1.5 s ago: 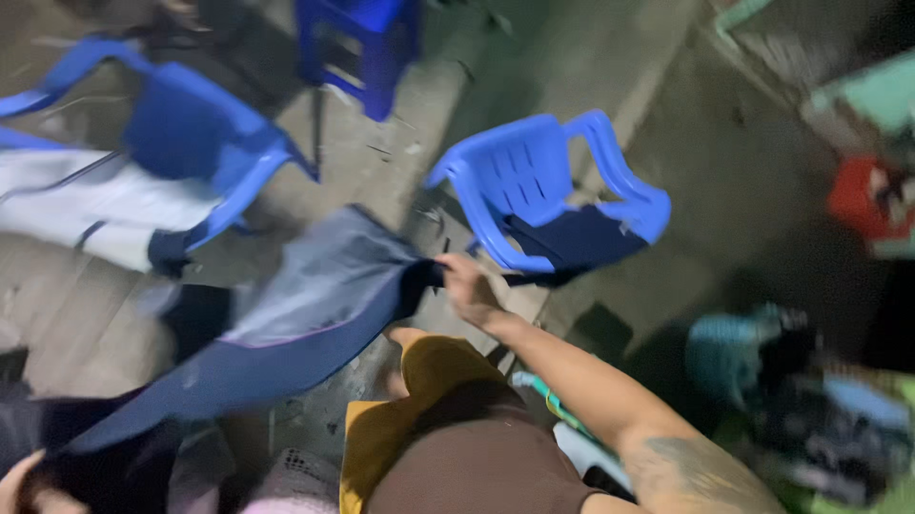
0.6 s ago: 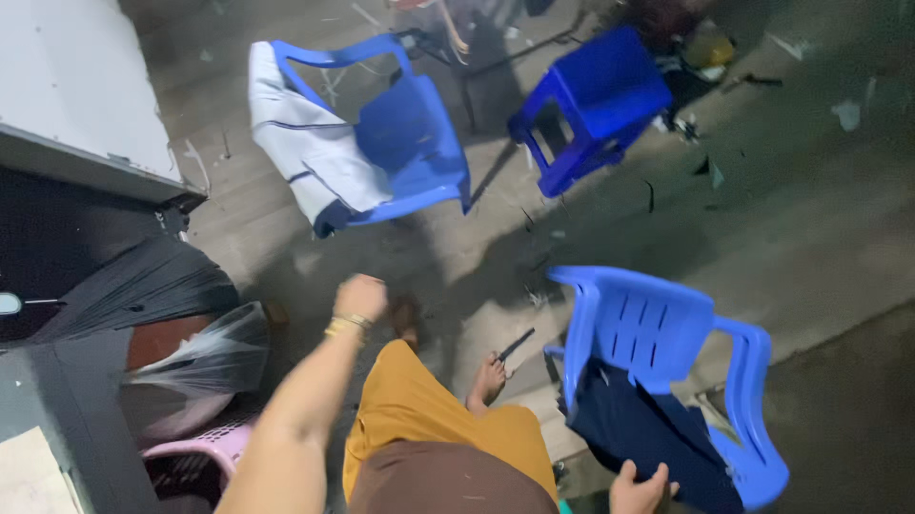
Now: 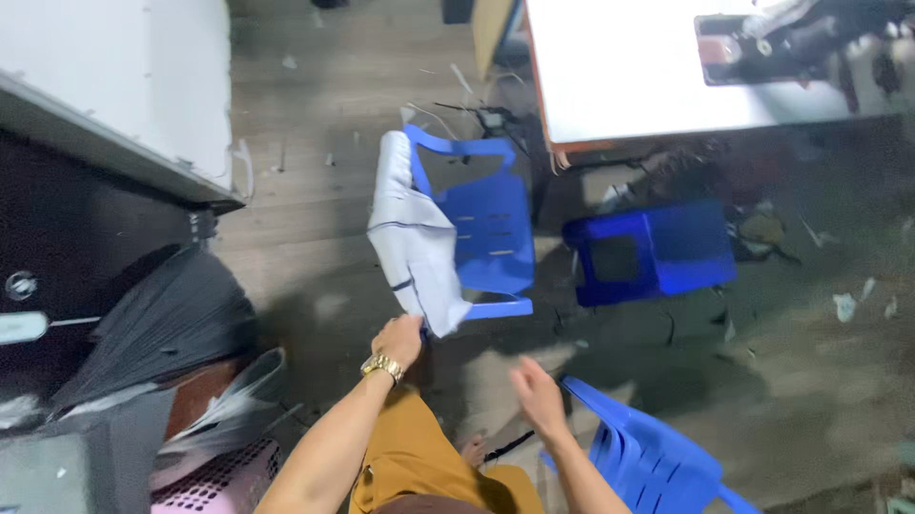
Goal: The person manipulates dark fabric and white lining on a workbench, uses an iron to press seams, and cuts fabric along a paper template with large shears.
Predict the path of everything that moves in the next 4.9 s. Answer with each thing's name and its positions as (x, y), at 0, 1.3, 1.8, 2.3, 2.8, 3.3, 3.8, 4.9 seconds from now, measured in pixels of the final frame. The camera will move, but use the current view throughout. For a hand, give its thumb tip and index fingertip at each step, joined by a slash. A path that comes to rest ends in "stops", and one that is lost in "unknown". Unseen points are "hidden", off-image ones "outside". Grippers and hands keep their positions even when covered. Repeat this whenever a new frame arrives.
white and navy jacket panel with lining: (416, 246) outside outside outside outside outside outside outside
left hand: (415, 320)/(421, 333) outside outside outside outside outside unknown
right hand: (512, 376)/(521, 359) outside outside outside outside outside unknown

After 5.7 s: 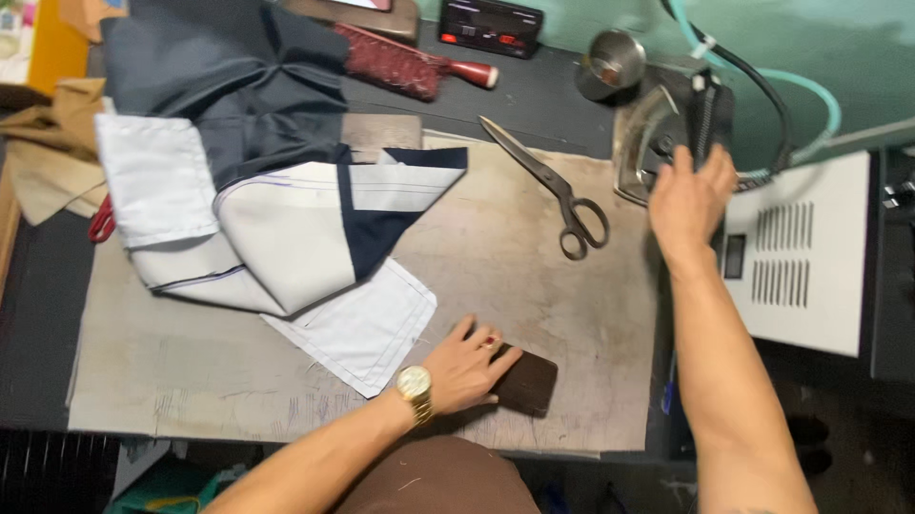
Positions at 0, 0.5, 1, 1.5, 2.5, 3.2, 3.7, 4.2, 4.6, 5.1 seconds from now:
dark wooden pressing block: (515, 377) (172, 389) (172, 389) (184, 375) (184, 374) (337, 403) (257, 371) (207, 348) (205, 350) (189, 359)
steam iron: (672, 140) (678, 172) (409, 363) (316, 384) (354, 411) (454, 445) (399, 362) (413, 330) (415, 323) (402, 371)
left hand: (489, 397)/(509, 348) (270, 391)/(265, 365) (281, 406)/(283, 392) (183, 405)/(158, 385) (182, 409)/(162, 387) (332, 437)/(336, 408) (253, 412)/(240, 382) (205, 384)/(182, 357) (204, 384)/(181, 356) (207, 388)/(172, 368)
right hand: (661, 173)/(684, 151) (701, 126)/(709, 134) (401, 355)/(423, 334) (276, 411)/(318, 385) (314, 444)/(352, 423) (427, 485)/(453, 465) (384, 336)/(415, 345) (405, 292)/(432, 312) (406, 297)/(437, 309) (359, 420)/(380, 395)

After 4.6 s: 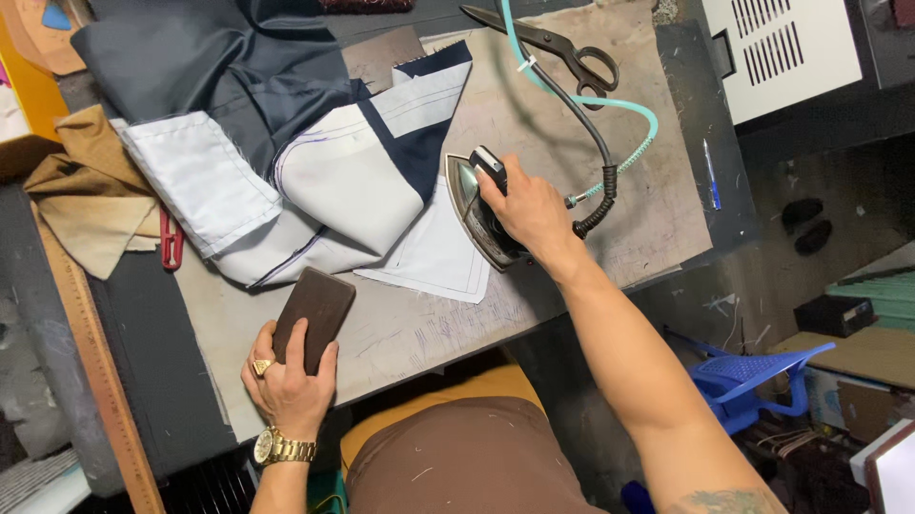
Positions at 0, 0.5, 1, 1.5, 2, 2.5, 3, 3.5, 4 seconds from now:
white and navy jacket panel with lining: (293, 150) (293, 150) (293, 150) (293, 150) (293, 150) (293, 150) (293, 150) (349, 177) (350, 178)
dark wooden pressing block: (310, 318) (300, 332) (336, 338) (487, 224) (353, 349) (244, 361) (242, 348) stops
steam iron: (489, 208) (503, 251) (523, 237) (674, 164) (632, 194) stops
large tailor's shears: (558, 50) (558, 50) (558, 50) (558, 50) (554, 51) (569, 133) (492, 407) (468, 376) (463, 365)
left hand: (331, 340)/(303, 321) (335, 343)/(299, 334) (372, 352)/(344, 338) (506, 255)/(493, 227) (403, 351)/(368, 343) (308, 342)/(303, 329) (422, 305)/(428, 297) (460, 284)/(467, 288) (459, 290)/(469, 292)
right hand: (480, 178)/(508, 182) (492, 295)/(493, 275) (492, 220)/(513, 212) (651, 127)/(668, 131) (581, 85)/(577, 70) (557, 182)/(557, 165) (488, 451)/(478, 450) (451, 412)/(444, 408) (444, 398)/(440, 399)

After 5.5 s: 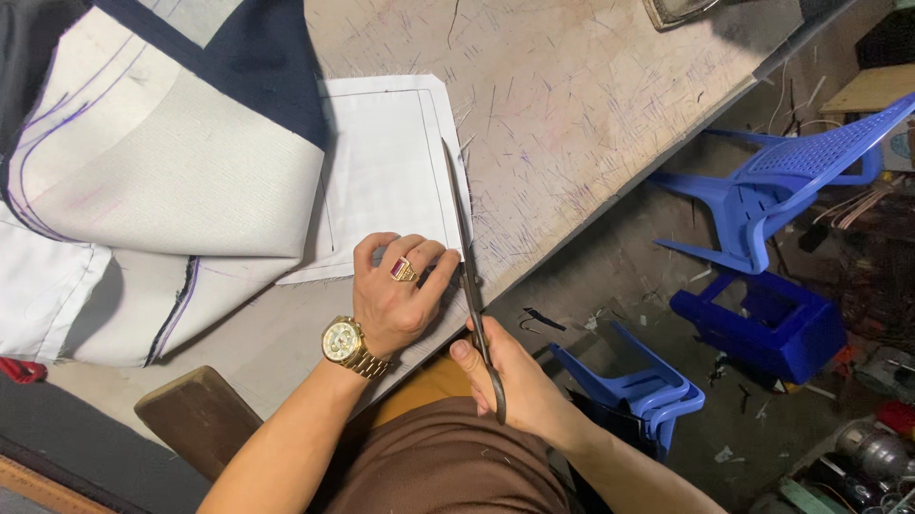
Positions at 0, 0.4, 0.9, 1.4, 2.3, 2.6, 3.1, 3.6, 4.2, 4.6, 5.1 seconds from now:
white and navy jacket panel with lining: (179, 164) (172, 161) (168, 157) (158, 149) (266, 229) stops
large tailor's shears: (470, 286) (470, 258) (465, 236) (528, 191) (753, 282) (668, 204) (596, 207) (548, 226) (596, 270) (533, 295) (525, 286)
left hand: (437, 259)/(452, 253) (443, 262)/(452, 254) (454, 280)/(456, 256) (450, 268)/(454, 255) (608, 259)/(616, 237) (560, 198)/(516, 118) (459, 277)/(472, 273) (447, 275)/(462, 266) (421, 325)/(422, 322) (401, 314)/(401, 308) (405, 312)/(397, 305)
right hand: (453, 343)/(458, 346) (452, 321)/(459, 321) (446, 297)/(448, 296) (547, 258)/(551, 272) (770, 363)/(701, 320) (699, 284)/(653, 264) (668, 206)/(677, 192) (627, 212)/(624, 169) (679, 246)/(674, 235) (601, 289)/(618, 272) (597, 288)/(609, 272)

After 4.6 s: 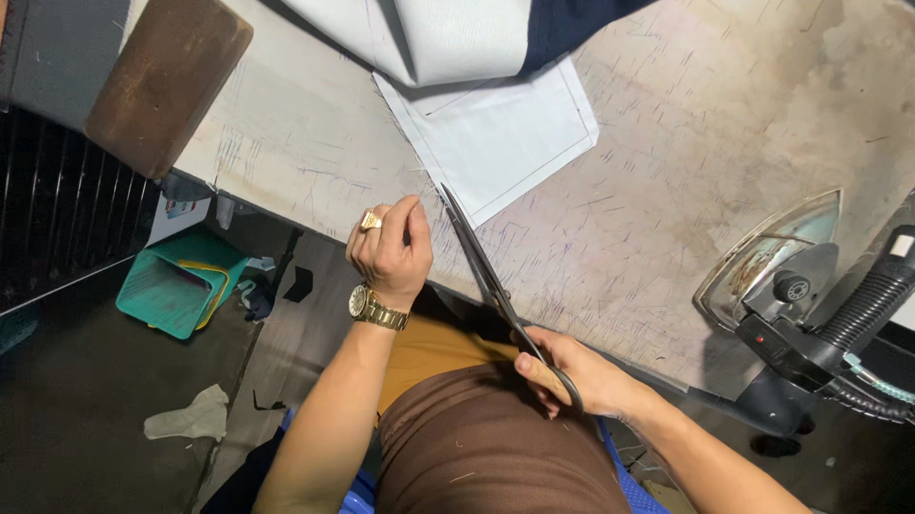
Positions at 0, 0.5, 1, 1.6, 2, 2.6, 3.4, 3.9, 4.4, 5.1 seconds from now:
white and navy jacket panel with lining: (472, 64) (472, 64) (472, 64) (472, 64) (472, 64) (472, 64) outside outside outside (540, 47)
large tailor's shears: (503, 300) (505, 292) (495, 266) (486, 252) (474, 232) (694, 199) (759, 136) stops
left hand: (412, 203)/(415, 201) (414, 206)/(416, 195) (425, 195)/(412, 159) (419, 194)/(405, 158) (410, 194)/(398, 157) (442, 287)/(442, 254) (333, 74)/(323, 58) outside unknown
right hand: (517, 360)/(528, 370) (515, 358)/(523, 364) (512, 328)/(518, 342) (507, 310)/(516, 330) (496, 289)/(506, 309) (635, 260)/(653, 271) (545, 63)/(558, 38) outside (598, 174)/(592, 164) (632, 204)/(634, 201)

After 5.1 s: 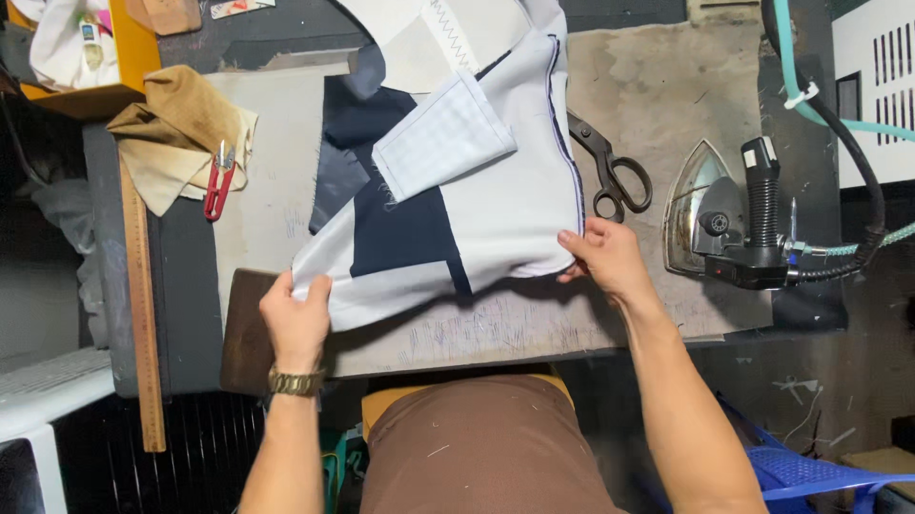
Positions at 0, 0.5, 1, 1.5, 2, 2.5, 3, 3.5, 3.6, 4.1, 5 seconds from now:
white and navy jacket panel with lining: (450, 178) (455, 193) (437, 174) (436, 168) (436, 168) (436, 168) (436, 168) (436, 168) (436, 168) (435, 169) (432, 177)
dark wooden pressing block: (249, 331) (249, 331) (249, 331) (249, 331) (249, 331) (249, 331) (249, 331) (249, 331) (256, 293) (193, 304) (193, 304)
left hand: (336, 283)/(325, 274) (368, 197)/(352, 200) (318, 112)/(308, 91) (373, 265)/(360, 222) (355, 210)/(357, 197) (418, 153)/(422, 120) (375, 212)/(367, 178) (293, 261)/(273, 228) (275, 284)/(250, 256) (458, 312)/(451, 289) (453, 293)/(452, 286)
right hand: (557, 237)/(563, 232) (445, 281)/(446, 272) (465, 277)/(463, 263) (444, 300)/(443, 266) (420, 274)/(427, 245) (411, 277)/(416, 251) (447, 212)/(459, 189) (432, 278)/(431, 264) (424, 315)/(424, 300) (506, 270)/(522, 266) (508, 259)/(498, 282)

